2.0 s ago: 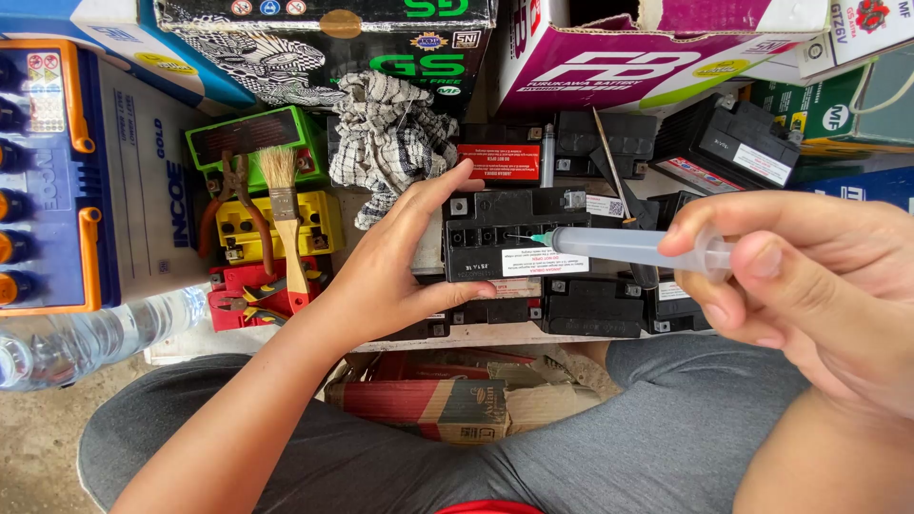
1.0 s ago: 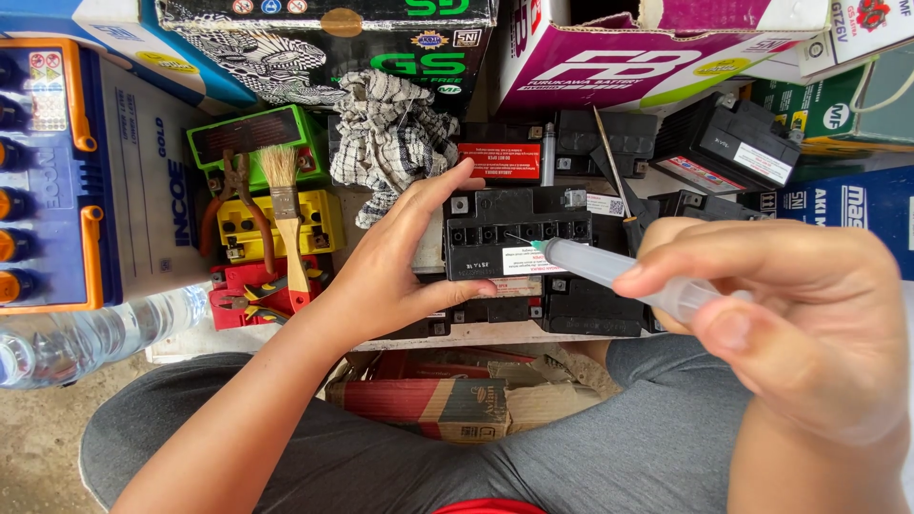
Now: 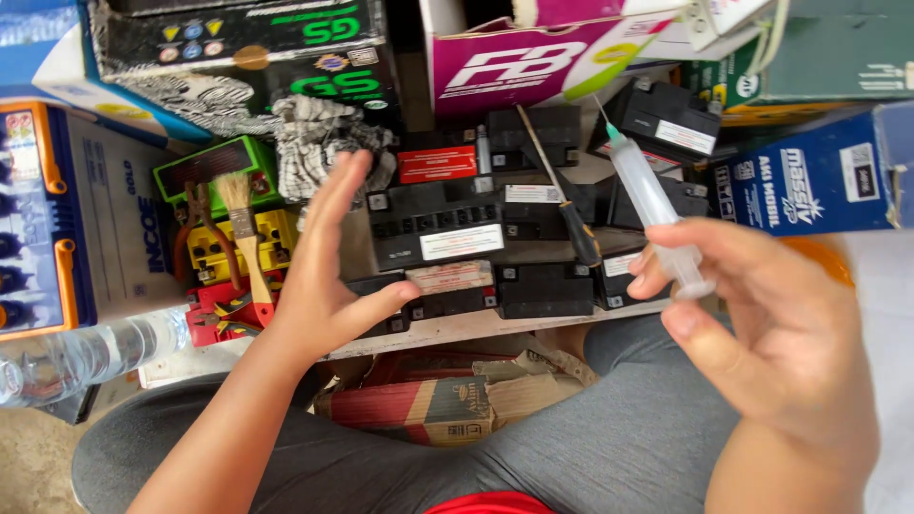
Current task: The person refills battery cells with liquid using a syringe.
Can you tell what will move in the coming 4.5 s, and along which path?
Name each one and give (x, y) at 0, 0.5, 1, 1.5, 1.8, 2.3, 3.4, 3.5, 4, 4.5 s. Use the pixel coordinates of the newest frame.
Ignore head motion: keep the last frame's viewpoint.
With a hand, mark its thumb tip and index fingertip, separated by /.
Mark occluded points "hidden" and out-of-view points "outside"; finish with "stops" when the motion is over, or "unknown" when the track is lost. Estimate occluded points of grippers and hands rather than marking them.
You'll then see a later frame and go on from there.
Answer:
clear plastic syringe with green needle hub: (650, 203) (898, 325) outside (857, 337) (845, 329) (819, 314) (817, 300) (816, 301) (806, 300) (813, 295)
left hand: (415, 289)/(364, 166) (816, 441)/(874, 416) (856, 395)/(879, 386) (822, 346)/(832, 333) (815, 325)/(830, 312) (798, 312)/(813, 291) (788, 304)/(806, 294) (799, 303)/(805, 293) (779, 293)/(744, 287) (786, 294)/(751, 289)
right hand: (671, 309)/(664, 234) (864, 369)/(869, 327) (879, 388)/outside (829, 351)/(839, 331) (809, 334)/(822, 315) (795, 317)/(798, 298) (791, 314)/(800, 296) (788, 312)/(797, 294) (799, 305)/(803, 292) (793, 302)/(803, 287)

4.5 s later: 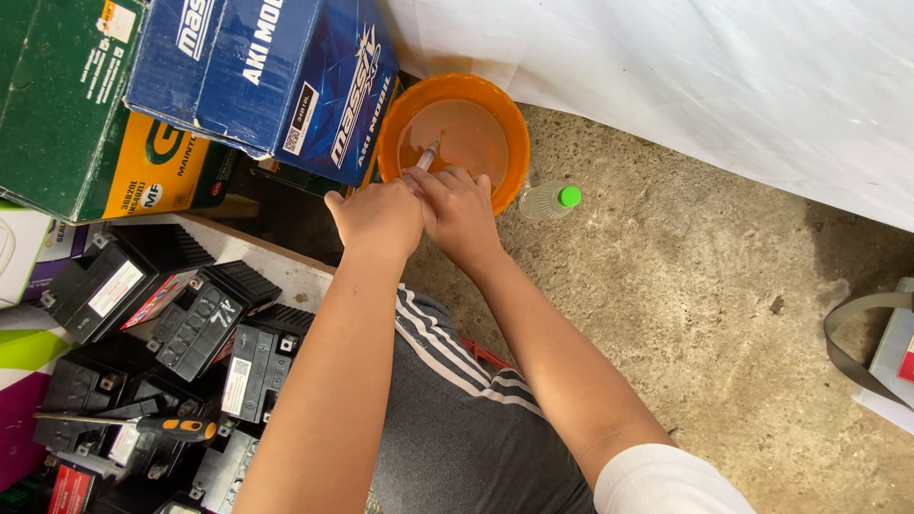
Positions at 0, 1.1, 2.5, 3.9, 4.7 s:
left hand: (398, 199)/(396, 210) (397, 208)/(398, 220) (399, 217)/(388, 228) (393, 217)/(383, 227) (385, 222)/(381, 226)

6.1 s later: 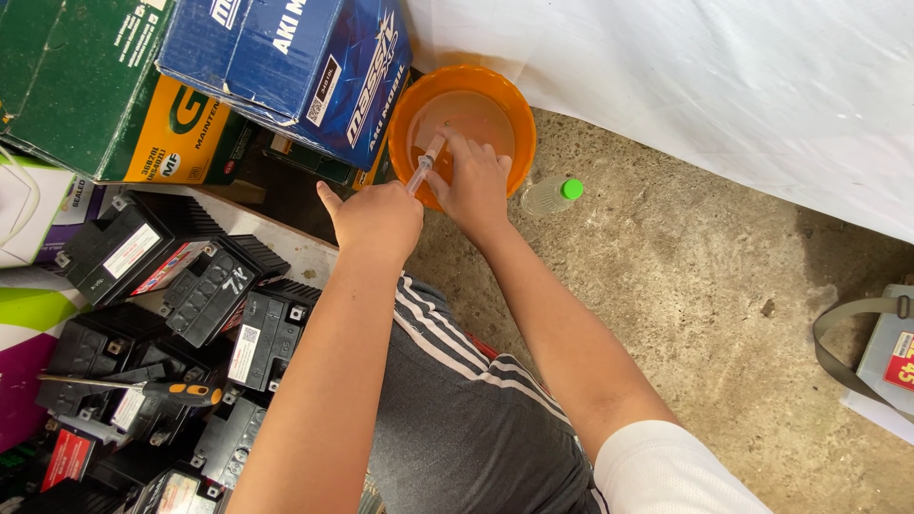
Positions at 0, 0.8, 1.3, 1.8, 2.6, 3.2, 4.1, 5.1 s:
clear plastic syringe with green needle hub: (428, 157) (430, 155) (429, 156) (427, 160) (397, 172) (251, 350) outside outside
left hand: (396, 203)/(393, 214) (397, 202)/(394, 215) (395, 206)/(394, 218) (394, 212)/(393, 218) (403, 202)/(382, 220) (239, 402)/(171, 376) outside outside
right hand: (429, 178)/(440, 128) (431, 177)/(459, 117) (430, 176)/(448, 123) (429, 174)/(427, 152) (403, 177)/(396, 147) (268, 349)/(244, 336) outside outside

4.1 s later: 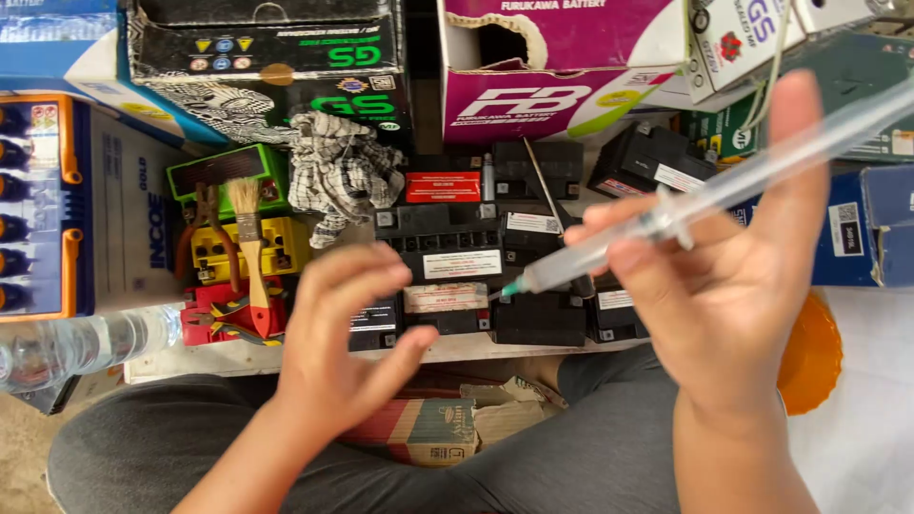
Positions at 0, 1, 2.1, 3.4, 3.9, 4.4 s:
clear plastic syringe with green needle hub: (628, 236) (547, 173) (578, 158) (559, 169) (540, 190) (526, 202)
left hand: (429, 332)/(398, 271) (422, 292)/(388, 212) (421, 295)/(389, 219) stops
right hand: (621, 244)/(801, 101) (541, 168)/(669, 58) (575, 139)/(687, 50) (550, 147)/(697, 53) (541, 187)/(656, 127) (548, 194)/(668, 154)

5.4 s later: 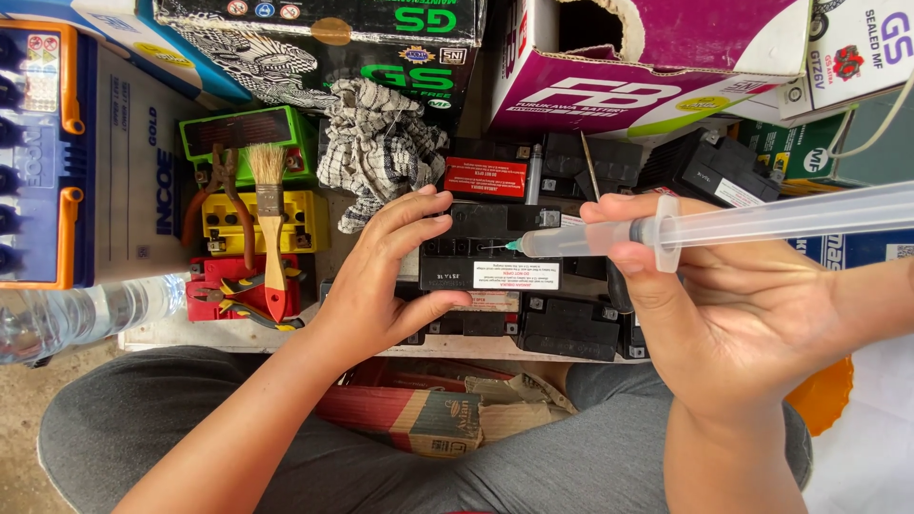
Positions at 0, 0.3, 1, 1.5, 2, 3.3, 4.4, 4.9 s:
clear plastic syringe with green needle hub: (617, 237) (610, 241) (595, 241) (591, 244) (591, 239) (574, 247) (567, 245) (567, 243)
left hand: (467, 300)/(447, 222) (466, 301)/(448, 221) (467, 300)/(447, 222) (467, 301)/(449, 222) (467, 301)/(447, 220) (462, 300)/(421, 172) (459, 299)/(433, 184) (458, 299)/(432, 184)
right hand: (643, 228)/(800, 216) (638, 231)/(796, 206) (616, 232)/(893, 219) (606, 227)/(885, 200) (599, 224)/(897, 218) (600, 230)/(884, 251) (590, 233)/(844, 241) (592, 224)/(853, 221)

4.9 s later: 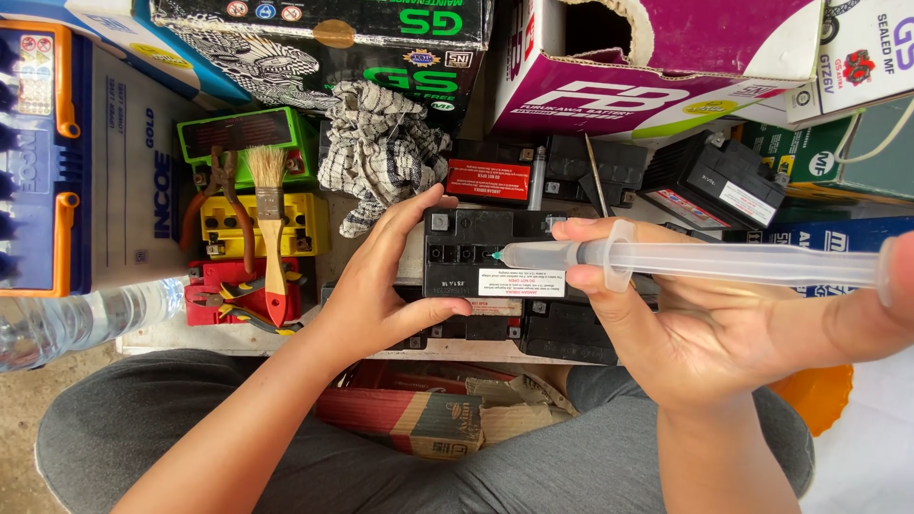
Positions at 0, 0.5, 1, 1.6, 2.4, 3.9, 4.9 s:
right hand: (603, 234)/(888, 247) (604, 241)/(880, 259) (611, 248)/(888, 274) (613, 240)/(886, 262) (603, 250)/(874, 267) (600, 236)/(833, 217) (614, 234)/(851, 220)

